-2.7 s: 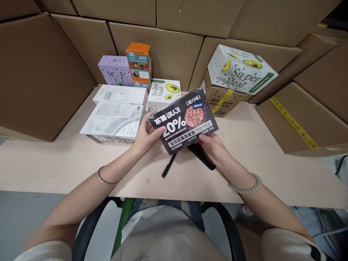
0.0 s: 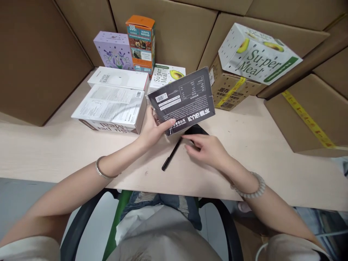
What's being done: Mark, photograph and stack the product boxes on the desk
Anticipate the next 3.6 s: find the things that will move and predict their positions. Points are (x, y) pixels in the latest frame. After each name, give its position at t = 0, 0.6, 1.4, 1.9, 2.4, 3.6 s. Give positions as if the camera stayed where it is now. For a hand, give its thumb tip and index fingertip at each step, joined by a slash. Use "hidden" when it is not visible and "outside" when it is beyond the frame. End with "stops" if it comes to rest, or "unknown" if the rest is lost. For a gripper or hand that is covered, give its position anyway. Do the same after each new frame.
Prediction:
dark brown snack box: (182, 102) (185, 111) (180, 111) (182, 112) (181, 112) (177, 108)
black pen: (172, 154) (174, 166) (167, 164) (210, 142) (201, 163) (168, 160)
black smartphone: (198, 133) (198, 133) (198, 133) (198, 133) (198, 133) (203, 144)
left hand: (176, 120)/(162, 105) (179, 124)/(165, 110) (172, 117)/(160, 111) (175, 120)/(162, 112) (174, 119)/(163, 111) (173, 115)/(155, 101)
right hand: (186, 144)/(181, 141) (184, 154)/(169, 156) (181, 154)/(178, 155) (190, 137)/(184, 131) (185, 150)/(178, 152) (196, 145)/(205, 138)

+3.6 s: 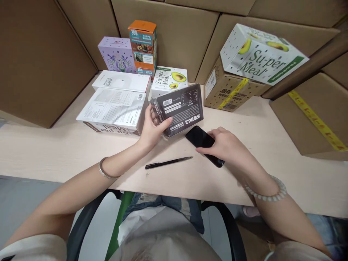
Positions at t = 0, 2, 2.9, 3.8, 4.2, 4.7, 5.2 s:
dark brown snack box: (178, 110) (189, 109) (234, 98) (223, 77) (216, 77) stops
small Super Meal avocado box: (170, 80) (170, 80) (170, 80) (170, 80) (174, 82) (171, 96) (175, 110)
black pen: (169, 162) (169, 162) (169, 162) (169, 162) (168, 162) (182, 174) (201, 147)
black smartphone: (205, 146) (203, 142) (218, 149) (209, 140) (216, 145) stops
left hand: (174, 118)/(156, 103) (185, 133)/(174, 101) (202, 124)/(209, 103) (204, 100)/(209, 75) (179, 105)/(182, 83) (176, 122)/(180, 104) (169, 119)/(162, 101)
right hand: (198, 147)/(207, 140) (199, 150)/(197, 136) (210, 153)/(213, 143) (200, 144)/(199, 133) (188, 157)/(182, 145) (193, 149)/(190, 155) (195, 144)/(202, 139)

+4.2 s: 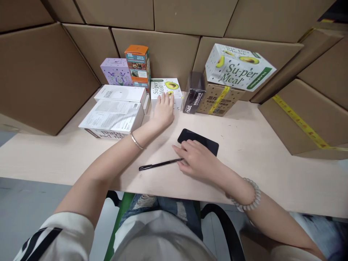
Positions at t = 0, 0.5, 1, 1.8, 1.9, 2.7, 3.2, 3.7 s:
small Super Meal avocado box: (166, 92) (163, 104) (165, 116) (170, 103) (171, 100) (190, 115) (188, 130) (174, 138)
black pen: (161, 164) (173, 175) (192, 149) (200, 141) (204, 140) (198, 148) (207, 138) (217, 125)
left hand: (172, 112)/(173, 93) (169, 127)/(171, 111) (160, 124)/(154, 109) (160, 123)/(153, 105) (160, 126)/(148, 103) (164, 140)/(159, 114) (159, 131)/(157, 114) (150, 115)/(158, 108)
right hand: (179, 159)/(174, 148) (183, 151)/(181, 157) (186, 147)/(192, 142) (184, 130)/(196, 133) (187, 129)/(198, 130) (183, 140)/(189, 124) (197, 128)/(188, 119) (189, 136)/(195, 121)

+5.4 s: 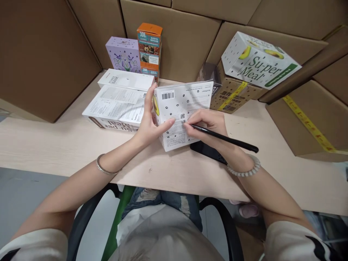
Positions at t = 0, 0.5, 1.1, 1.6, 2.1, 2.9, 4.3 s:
small Super Meal avocado box: (182, 114) (181, 108) (181, 102) (182, 101) (181, 101) (182, 103) (221, 105)
black pen: (223, 138) (178, 169) (169, 161) stops
black smartphone: (208, 152) (208, 152) (210, 145) (207, 145) (212, 134) (228, 120) (198, 153)
right hand: (186, 124)/(190, 130) (185, 148)/(182, 152) (207, 160)/(209, 140) (212, 157)/(210, 143) (207, 152)/(213, 124) (212, 146)/(233, 117) (204, 164)/(200, 148)

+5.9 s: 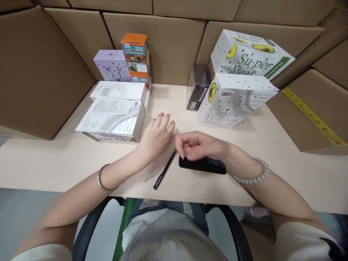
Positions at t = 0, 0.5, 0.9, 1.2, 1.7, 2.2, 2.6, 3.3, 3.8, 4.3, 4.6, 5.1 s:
white box with chocolate pictures: (111, 119) (94, 119) (111, 121) (126, 117) (166, 105) (157, 112) (172, 120) (173, 115) (174, 122) (174, 123) (170, 121) (173, 129)
black pen: (165, 170) (165, 170) (165, 170) (165, 170) (165, 170) (165, 170) (165, 170) (165, 170) (165, 170) (163, 170) (166, 183) (224, 170)
left hand: (172, 134)/(175, 126) (128, 131)/(134, 122) (94, 118)/(90, 117) (113, 126)/(109, 115) (153, 109)/(152, 104) (137, 110)/(142, 103) (153, 152)/(136, 102) (158, 141)/(145, 103) (162, 145)/(151, 111) (167, 144)/(161, 118) (164, 139)/(161, 117) (161, 146)/(163, 129)
right hand: (183, 159)/(185, 157) (141, 120)/(143, 127) (136, 121)/(136, 125) (155, 125)/(154, 119) (182, 133)/(184, 120) (180, 143)/(182, 127) (179, 146)/(182, 133) (202, 131)/(218, 113) (194, 139)/(214, 119) (177, 159)/(169, 158) (174, 162)/(174, 167) (186, 145)/(192, 148)

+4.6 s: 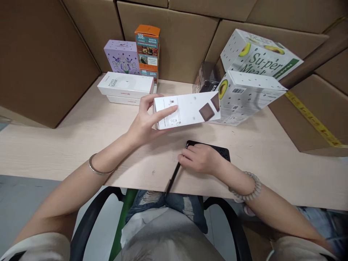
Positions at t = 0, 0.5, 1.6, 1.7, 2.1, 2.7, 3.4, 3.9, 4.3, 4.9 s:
white box with chocolate pictures: (187, 110) (188, 120) (185, 115) (186, 115) (183, 107) (182, 103) (183, 108) (183, 109) (181, 110) (182, 107)
black pen: (175, 175) (242, 159) (156, 156) (156, 154) stops
black smartphone: (211, 152) (211, 152) (211, 152) (211, 152) (204, 152) (206, 148) (223, 120) (223, 122) (220, 123) (204, 138)
left hand: (174, 132)/(174, 108) (170, 139)/(174, 121) (170, 131)/(177, 116) (170, 131)/(176, 115) (171, 126)/(174, 111) (174, 124)/(177, 107) (173, 128)/(177, 111) (174, 129)/(176, 112) (174, 129)/(176, 113) (174, 128)/(165, 94)
right hand: (182, 155)/(182, 160) (199, 137)/(205, 140) (178, 149)/(175, 150) (177, 149)/(174, 150) (198, 159)/(202, 137) (207, 160)/(208, 139) (208, 146)/(236, 112) (208, 146)/(237, 113) (205, 146)/(234, 115) (198, 154)/(206, 128)

